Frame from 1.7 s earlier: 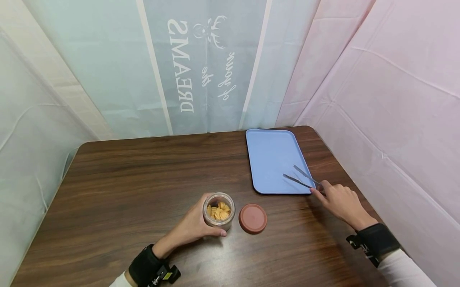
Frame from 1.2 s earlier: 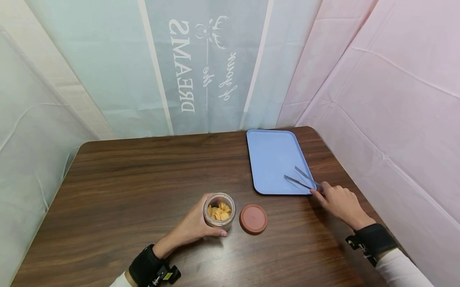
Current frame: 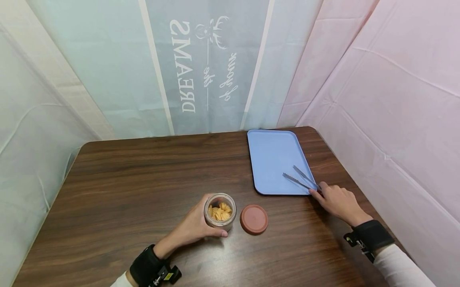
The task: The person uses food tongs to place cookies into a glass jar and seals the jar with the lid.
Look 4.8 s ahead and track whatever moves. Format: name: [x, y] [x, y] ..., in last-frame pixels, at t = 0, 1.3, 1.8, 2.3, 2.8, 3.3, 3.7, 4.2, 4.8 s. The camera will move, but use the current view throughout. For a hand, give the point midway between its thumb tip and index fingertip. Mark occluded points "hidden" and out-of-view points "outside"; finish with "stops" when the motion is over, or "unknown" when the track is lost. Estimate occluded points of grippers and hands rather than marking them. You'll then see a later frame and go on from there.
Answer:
right hand: [323, 196] [323, 192] [319, 184] [305, 185] [290, 189] [268, 206] [258, 216] [251, 222] [250, 224]

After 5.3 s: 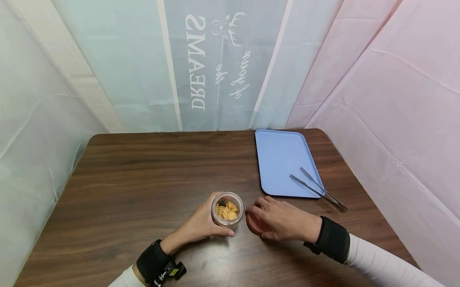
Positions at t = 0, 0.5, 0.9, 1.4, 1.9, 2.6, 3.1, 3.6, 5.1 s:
round reddish-brown jar lid: [259, 220] [264, 209] [255, 202] [231, 206] [226, 209] stops
right hand: [259, 225] [263, 214] [252, 208] [232, 213] [224, 215] [223, 212] [223, 211] [228, 224] [228, 220]

